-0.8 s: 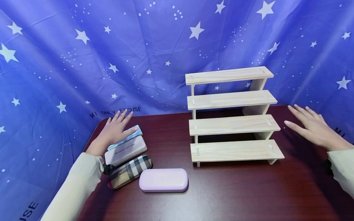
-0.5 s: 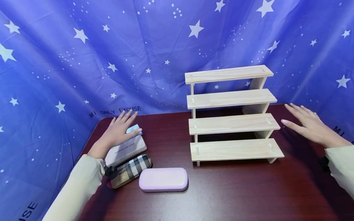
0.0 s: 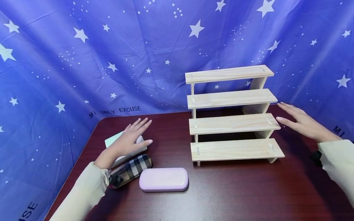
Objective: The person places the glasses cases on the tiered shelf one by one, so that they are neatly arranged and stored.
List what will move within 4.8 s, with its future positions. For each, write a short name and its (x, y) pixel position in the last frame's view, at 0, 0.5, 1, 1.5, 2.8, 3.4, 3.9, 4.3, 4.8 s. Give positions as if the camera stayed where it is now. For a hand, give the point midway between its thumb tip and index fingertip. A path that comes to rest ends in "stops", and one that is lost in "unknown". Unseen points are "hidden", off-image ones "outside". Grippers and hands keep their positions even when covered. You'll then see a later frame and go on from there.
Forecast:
lilac glasses case: (164, 179) (164, 179) (164, 179) (164, 179) (165, 179) (165, 180) (162, 176) (159, 171) (159, 165)
wooden tiered shelf: (232, 114) (232, 114) (232, 114) (232, 114) hidden hidden hidden (222, 116) (213, 116)
left hand: (153, 131) (162, 148) (167, 165) (170, 175) (165, 182) (165, 181) (162, 177) (159, 172) (159, 166)
right hand: (284, 110) (279, 110) (276, 110) (274, 111) unknown

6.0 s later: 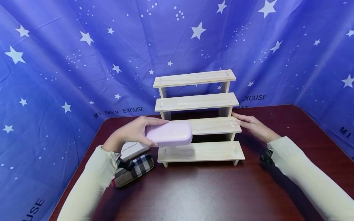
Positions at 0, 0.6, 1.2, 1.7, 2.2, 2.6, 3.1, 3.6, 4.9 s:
lilac glasses case: (166, 134) (173, 112) (179, 94) (183, 82) (185, 73) stops
left hand: (165, 133) (171, 111) (179, 92) (183, 79) (184, 71) (183, 71) (184, 69) (178, 68) (146, 138)

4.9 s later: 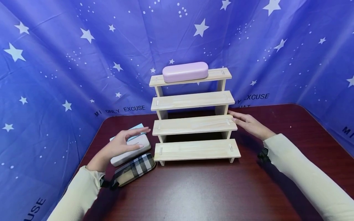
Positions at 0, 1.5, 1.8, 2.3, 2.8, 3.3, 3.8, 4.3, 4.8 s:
plaid glasses case: (134, 170) (134, 170) (134, 169) (134, 169) (132, 170) (126, 162) (127, 147) (140, 135) (160, 122)
left hand: (148, 137) (137, 167) (137, 170) (136, 170) (133, 171) (127, 162) (127, 148) (141, 135) (159, 122)

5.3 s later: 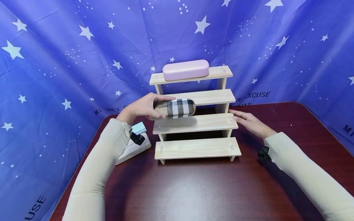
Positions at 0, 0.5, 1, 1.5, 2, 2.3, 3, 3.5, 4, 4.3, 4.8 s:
plaid glasses case: (172, 109) (182, 98) (190, 95) stops
left hand: (172, 108) (184, 97) (191, 93) (192, 93) (193, 93) (192, 93) (181, 91) (156, 107) (140, 128) (135, 138) (129, 145)

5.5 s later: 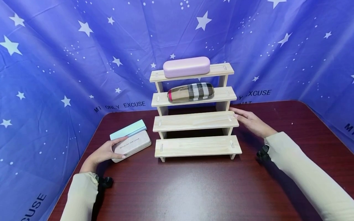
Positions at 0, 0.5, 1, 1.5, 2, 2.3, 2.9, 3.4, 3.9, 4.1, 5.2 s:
gray glasses case with lettering: (131, 146) (130, 146) (128, 144) (125, 140) (126, 137) (128, 137) (132, 134) (149, 129) (174, 127) (182, 124) (195, 117)
left hand: (128, 147) (128, 147) (124, 145) (121, 140) (122, 137) (123, 137) (128, 134) (145, 129) (170, 125) (179, 122) (192, 116)

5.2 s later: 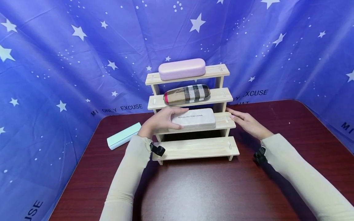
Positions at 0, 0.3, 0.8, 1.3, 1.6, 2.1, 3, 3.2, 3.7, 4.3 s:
left hand: (188, 118) (188, 119) (176, 121) (153, 127) (140, 129) (127, 134) (127, 136) (126, 137) (123, 136) (122, 139)

